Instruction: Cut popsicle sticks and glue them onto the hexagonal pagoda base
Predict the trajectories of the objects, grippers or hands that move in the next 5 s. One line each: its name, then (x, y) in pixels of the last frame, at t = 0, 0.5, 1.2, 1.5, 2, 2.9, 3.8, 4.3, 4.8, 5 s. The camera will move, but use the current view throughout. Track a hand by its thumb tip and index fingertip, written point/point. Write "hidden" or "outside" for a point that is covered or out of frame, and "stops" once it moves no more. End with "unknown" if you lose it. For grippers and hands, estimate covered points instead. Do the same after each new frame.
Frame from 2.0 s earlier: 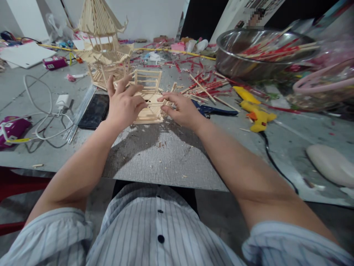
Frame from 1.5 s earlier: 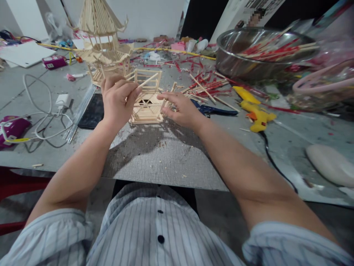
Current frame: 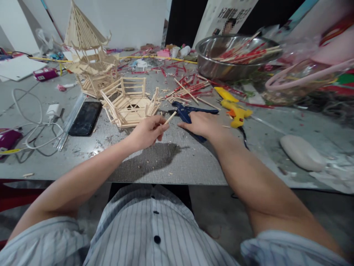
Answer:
short wooden stick: (168, 120) (166, 129) (167, 132) (164, 125) (159, 121) (160, 122) (157, 122) (158, 123) (154, 125) (155, 124)
blue cutting pliers: (187, 115) (216, 76) (189, 100) (200, 95) (176, 117) (174, 121) (172, 120) (171, 120) (167, 123) (166, 123)
left hand: (167, 125)/(164, 131) (164, 130)/(164, 132) (168, 135)/(164, 142) (165, 128)/(161, 136) (157, 124)/(154, 131) (158, 126)/(159, 127) (158, 124)/(156, 129) (157, 123)/(155, 125) (158, 125)/(155, 130) (157, 124)/(155, 129)
right hand: (180, 122)/(189, 122) (212, 93)/(215, 98) (185, 121)/(165, 114) (184, 123)/(174, 105) (178, 129)/(171, 111) (176, 132)/(169, 116) (175, 130)/(170, 118) (173, 130)/(169, 119) (171, 133)/(166, 121) (171, 132)/(167, 121)

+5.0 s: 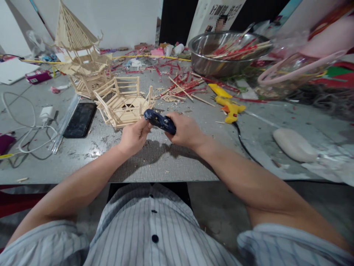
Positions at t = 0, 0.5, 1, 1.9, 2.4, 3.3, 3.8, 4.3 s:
blue cutting pliers: (161, 122) (163, 121) (164, 124) (164, 123) (161, 120) (164, 125) (166, 124) (168, 118)
left hand: (151, 124)/(150, 128) (154, 125)/(153, 131) (159, 128)/(152, 138) (158, 126)/(153, 135) (152, 120)/(148, 128) (158, 128)/(152, 138) (159, 127)/(153, 136) (156, 122)/(150, 129)

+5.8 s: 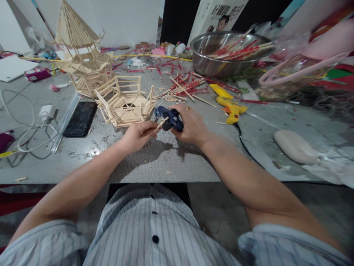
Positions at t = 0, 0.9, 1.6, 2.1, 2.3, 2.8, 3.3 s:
short wooden stick: (160, 125) (127, 106) (128, 111) stops
blue cutting pliers: (171, 118) (179, 114) (177, 117) (175, 120) stops
left hand: (158, 131)/(158, 135) (124, 102)/(121, 103) (130, 110)/(125, 108) (128, 109)/(125, 108) stops
right hand: (171, 128)/(165, 108) (173, 123)/(183, 112) (172, 123)/(184, 115) (164, 110)/(161, 105) (144, 107)/(144, 103) (141, 107)/(139, 102) (205, 106)/(206, 100)

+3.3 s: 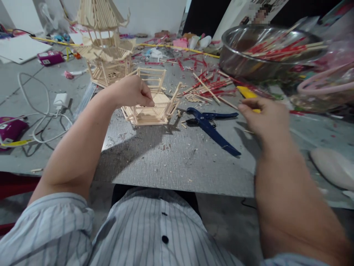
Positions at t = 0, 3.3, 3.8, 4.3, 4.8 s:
yellow hot glue gun: hidden (306, 69) (255, 77) (220, 100) (199, 115)
left hand: (150, 103)/(147, 104) (178, 160)/(171, 161) (145, 98)/(141, 105) (128, 86)/(133, 89) (122, 86)/(132, 87)
right hand: (237, 110)/(237, 103) (300, 76)/(280, 96) (225, 107)/(233, 104) unknown

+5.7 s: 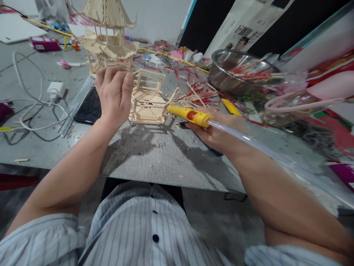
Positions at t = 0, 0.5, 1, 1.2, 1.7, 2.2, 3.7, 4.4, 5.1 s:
yellow hot glue gun: (194, 115) (196, 116) (196, 86) (197, 74) (189, 79) (191, 81) (164, 72) (165, 71) (167, 72)
left hand: (131, 78)/(136, 83) (131, 77)/(136, 84) (124, 74)/(134, 80) (124, 73)/(133, 82) (128, 75)/(135, 82) (129, 76)/(135, 82) (121, 69)/(131, 80) (120, 72)/(131, 81) (121, 72)/(131, 81)

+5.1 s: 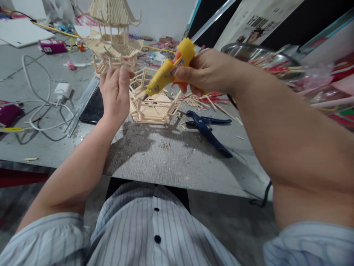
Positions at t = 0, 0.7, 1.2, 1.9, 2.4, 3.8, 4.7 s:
short wooden stick: (155, 104) (155, 104) (155, 104) (164, 101) (167, 101) stops
yellow hot glue gun: (173, 69) (202, 60) (221, 74) (202, 81) (204, 80) (201, 82) (200, 83)
left hand: (125, 71)/(135, 80) (148, 86)/(144, 85) (180, 136)/(180, 133) (155, 104)/(159, 92) (161, 104)/(164, 97) (163, 100)/(168, 96) (160, 102)/(160, 97)
right hand: (169, 74)/(180, 87) (199, 63)/(204, 79) (224, 68)/(208, 86) (201, 75)/(190, 92) (201, 76)/(192, 88) (199, 79)/(190, 91) (199, 79)/(189, 92)

